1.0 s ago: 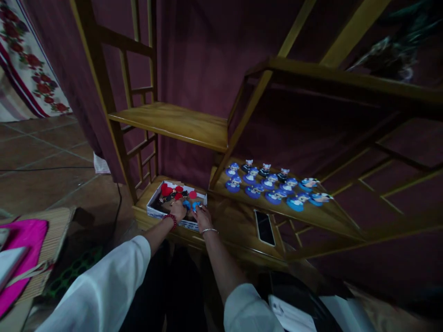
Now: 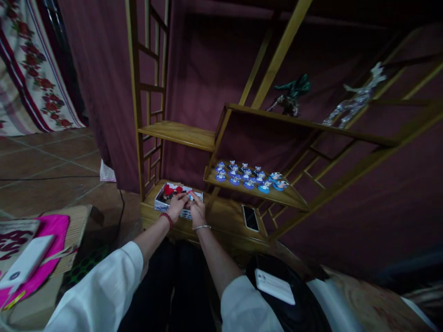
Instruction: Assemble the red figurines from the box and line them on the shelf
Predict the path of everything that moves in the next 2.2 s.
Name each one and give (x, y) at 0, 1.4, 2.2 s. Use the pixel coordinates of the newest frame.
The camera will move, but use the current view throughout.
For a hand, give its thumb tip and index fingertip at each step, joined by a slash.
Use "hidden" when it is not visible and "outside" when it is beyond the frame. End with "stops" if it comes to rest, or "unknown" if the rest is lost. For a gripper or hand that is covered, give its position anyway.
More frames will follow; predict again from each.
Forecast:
small cartoon figurine with a light blue base: (191, 196) (196, 215) (194, 205)
left hand: (189, 196)/(190, 196) (195, 219)/(197, 211) unknown

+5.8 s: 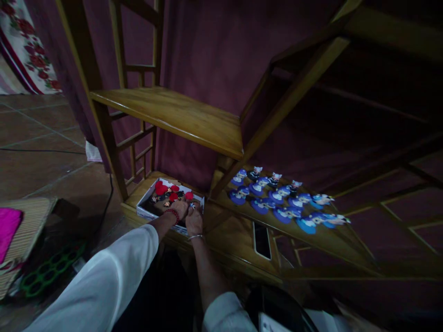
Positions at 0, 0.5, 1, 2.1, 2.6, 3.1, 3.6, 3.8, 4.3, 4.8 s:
small cartoon figurine with a light blue base: (193, 207) (189, 211) (186, 227) outside hidden hidden outside outside outside outside
left hand: (191, 209)/(190, 204) (185, 216)/(186, 205) (179, 232)/(185, 217) outside unknown

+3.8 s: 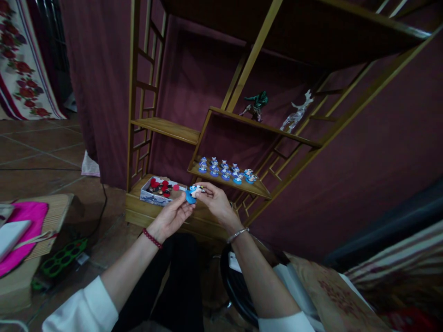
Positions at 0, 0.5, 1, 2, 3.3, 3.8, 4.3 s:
small cartoon figurine with a light blue base: (193, 194) (189, 198) (178, 200) (173, 208) (193, 215) (207, 217) (226, 209)
left hand: (185, 194)/(191, 194) (183, 197)/(188, 199) (172, 202)/(179, 201) (169, 209)/(173, 208) (189, 218)/(191, 214) (204, 222)/(205, 218) (221, 214)/(222, 210)
right hand: (194, 194)/(194, 185) (190, 198)/(188, 190) (179, 199)/(175, 194) (174, 207)/(168, 203) (195, 215)/(190, 207) (210, 218)/(205, 204) (223, 217)/(226, 199)

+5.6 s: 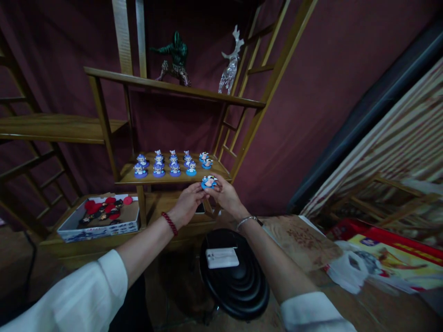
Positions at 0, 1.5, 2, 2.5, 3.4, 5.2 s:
small cartoon figurine with a light blue base: (209, 183) (212, 170) stops
right hand: (206, 190)/(209, 174) (209, 176)/(210, 166) (209, 172)/(210, 165) (215, 159)/(209, 164) (216, 159)/(209, 165) (223, 154)/(215, 158)

